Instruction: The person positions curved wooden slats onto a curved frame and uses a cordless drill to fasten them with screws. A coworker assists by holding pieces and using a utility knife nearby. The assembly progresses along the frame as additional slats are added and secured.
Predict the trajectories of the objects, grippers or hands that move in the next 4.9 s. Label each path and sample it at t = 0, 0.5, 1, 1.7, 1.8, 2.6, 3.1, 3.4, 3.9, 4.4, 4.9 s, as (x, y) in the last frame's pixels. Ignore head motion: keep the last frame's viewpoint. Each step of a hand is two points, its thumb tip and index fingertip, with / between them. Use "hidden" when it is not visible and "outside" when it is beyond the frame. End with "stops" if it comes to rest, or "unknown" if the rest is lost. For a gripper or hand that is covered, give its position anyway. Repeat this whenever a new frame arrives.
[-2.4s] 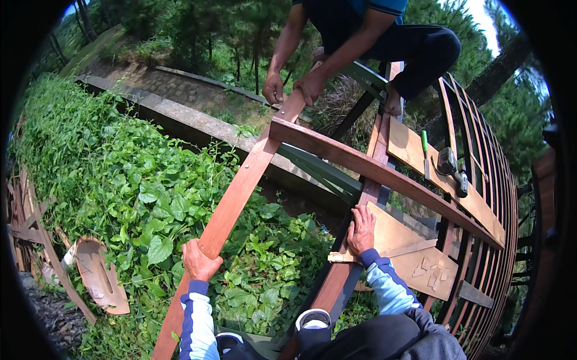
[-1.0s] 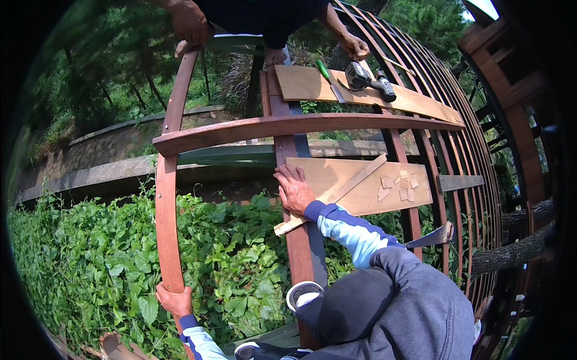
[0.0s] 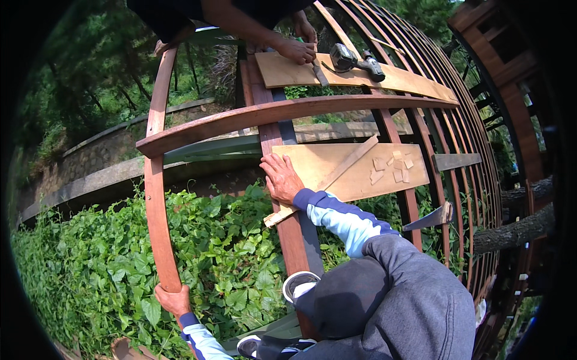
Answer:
left hand: (181, 288)/(162, 285) (171, 285)/(150, 281) (159, 287)/(139, 282) (154, 280)/(136, 274) (157, 279)/(139, 274) (173, 287)/(152, 284) (158, 281)/(141, 278) (169, 284)/(150, 283) (173, 285)/(153, 284) (178, 286)/(158, 284) (183, 285)/(162, 286)
right hand: (268, 180)/(263, 164) (258, 224)/(253, 205) (386, 243)/(385, 236) (417, 281)/(416, 289) (417, 280)/(414, 287) (425, 265)/(421, 271) (420, 242)/(417, 248) (418, 239)/(414, 244) (422, 242)/(422, 247) (345, 202)/(344, 195) (247, 208)/(246, 202)

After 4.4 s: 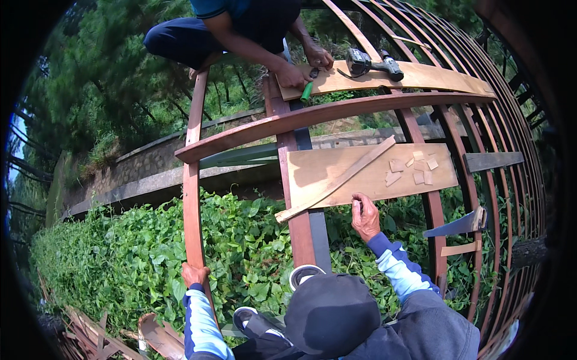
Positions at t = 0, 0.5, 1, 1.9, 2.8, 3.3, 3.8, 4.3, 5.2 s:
right hand: (355, 203)/(355, 196) (263, 205)/(262, 200) (271, 199)/(271, 196) (275, 196)/(276, 193) (201, 209)/(194, 207) (187, 210)/(186, 211) (195, 211)/(195, 215) stops

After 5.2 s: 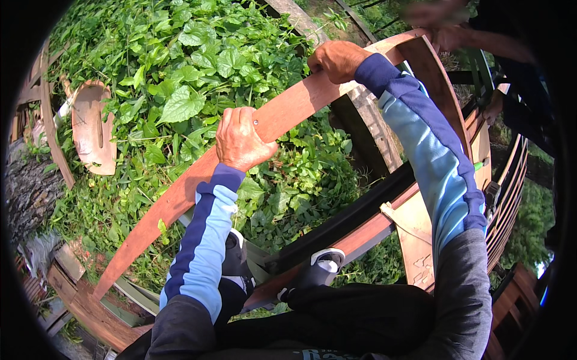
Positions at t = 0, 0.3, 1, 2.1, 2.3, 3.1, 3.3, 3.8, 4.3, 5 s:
left hand: (265, 137)/(253, 115) (266, 138)/(253, 115) (264, 138)/(251, 115) (315, 118)/(286, 77) (309, 104)/(289, 75) (311, 103)/(294, 72) (298, 112)/(279, 80) (296, 114)/(278, 88) stops
right hand: (330, 68)/(318, 69) (329, 68)/(319, 68) (325, 76)/(313, 75) (357, 119)/(358, 105) (358, 119)/(358, 106) (381, 178)/(384, 167) (412, 186)/(416, 178) (411, 191)/(412, 183) (411, 190)/(411, 183) (406, 190)/(406, 183)

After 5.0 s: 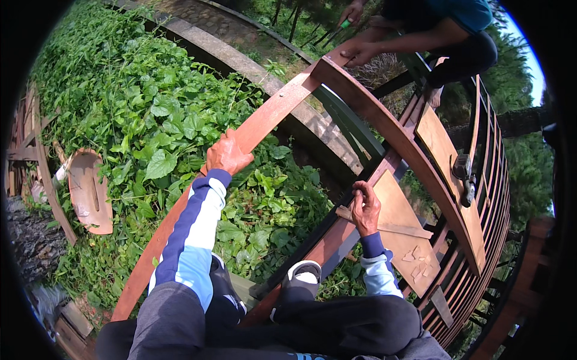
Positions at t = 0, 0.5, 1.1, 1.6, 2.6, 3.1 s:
left hand: (247, 155)/(230, 139) (245, 156)/(228, 140) (243, 159)/(226, 141) (243, 154)/(225, 137) (234, 152)/(220, 131) (240, 156)/(224, 137)
right hand: (358, 191)/(356, 185) (356, 191)/(355, 185) (349, 192)/(349, 185) (346, 192)/(345, 185) (315, 202)/(315, 193) (326, 204)/(326, 195)

